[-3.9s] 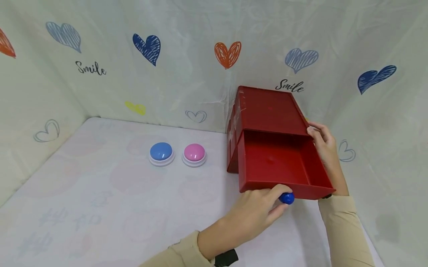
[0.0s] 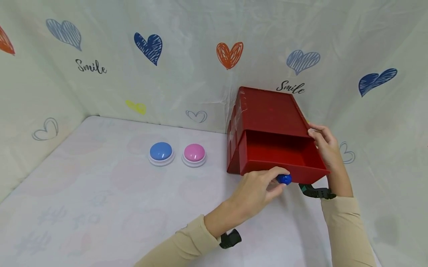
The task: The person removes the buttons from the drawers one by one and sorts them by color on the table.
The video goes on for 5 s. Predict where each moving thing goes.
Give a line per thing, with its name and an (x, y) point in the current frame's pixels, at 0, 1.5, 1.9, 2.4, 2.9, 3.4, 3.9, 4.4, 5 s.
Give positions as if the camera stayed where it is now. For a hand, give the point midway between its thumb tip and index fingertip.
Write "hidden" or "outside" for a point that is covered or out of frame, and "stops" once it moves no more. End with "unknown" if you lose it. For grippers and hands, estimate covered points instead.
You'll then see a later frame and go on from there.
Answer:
red top drawer with blue knob: (282, 159) (277, 143) stops
left hand: (288, 182) (279, 150) (277, 147) (277, 146) (276, 145) (276, 146) (266, 156) (266, 163) (268, 164)
right hand: (309, 127) (309, 126) (307, 125) (308, 125) (305, 117) (300, 111) stops

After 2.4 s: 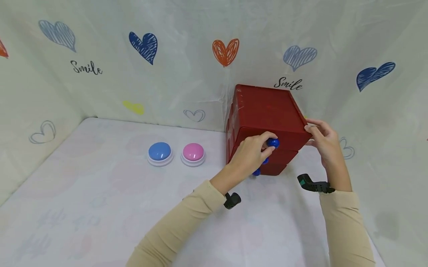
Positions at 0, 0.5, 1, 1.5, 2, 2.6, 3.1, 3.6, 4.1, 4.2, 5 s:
red middle drawer with blue knob: (274, 158) (274, 158) (274, 158) (274, 158) (271, 157) (270, 158) (270, 158) (268, 160) (268, 163) (268, 163) (270, 168)
left hand: (275, 144) (274, 143) (275, 143) (265, 153) (265, 161) (267, 162) (268, 165) (270, 171) (271, 175) (271, 176) (274, 188)
right hand: (306, 121) (303, 113) (298, 108) stops

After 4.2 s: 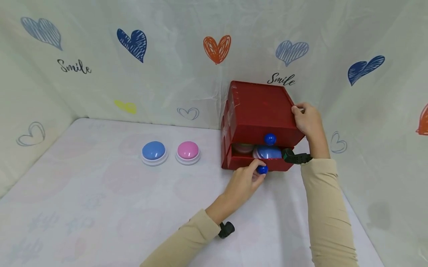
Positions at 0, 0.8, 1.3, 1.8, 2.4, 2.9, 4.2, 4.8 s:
red middle drawer with blue knob: (262, 160) (263, 165) (264, 167) (264, 171) (264, 174) (264, 177) (269, 181) (270, 181)
left hand: (266, 173) (268, 185) (270, 190) (270, 199) (270, 205) (269, 211) (276, 223) (276, 227)

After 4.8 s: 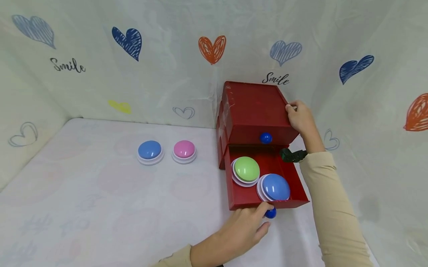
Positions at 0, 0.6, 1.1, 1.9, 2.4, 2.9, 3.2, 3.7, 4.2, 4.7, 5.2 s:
green button with white base: (246, 171) (246, 171) (248, 170) (248, 172) (248, 172) (251, 169) (253, 167) (224, 166) (175, 147) (137, 135) (114, 139)
left hand: (271, 222) (263, 197) (252, 178) (248, 177) (251, 177) (254, 175) (257, 173) (226, 171) (176, 151) (136, 136) (112, 139)

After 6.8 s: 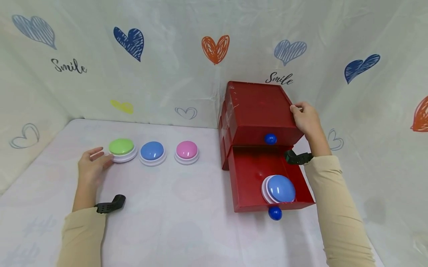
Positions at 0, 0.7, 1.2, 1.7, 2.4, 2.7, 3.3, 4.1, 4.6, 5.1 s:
green button with white base: (122, 149) (123, 148) (124, 149) (124, 148) (122, 149) (117, 151) (117, 153) stops
left hand: (104, 152) (102, 148) (116, 145) (117, 145) (118, 145) (116, 146) (114, 149) (122, 145) (208, 165) (258, 185)

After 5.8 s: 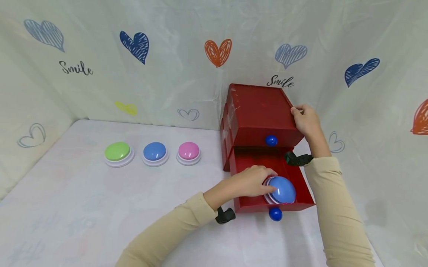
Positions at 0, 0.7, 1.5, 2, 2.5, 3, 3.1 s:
blue button with white base: (280, 191) (280, 191) (280, 190) (283, 190) (282, 189) (271, 176) (266, 173)
left hand: (275, 186) (278, 188) (279, 187) (283, 185) (283, 184) (267, 169) (261, 166)

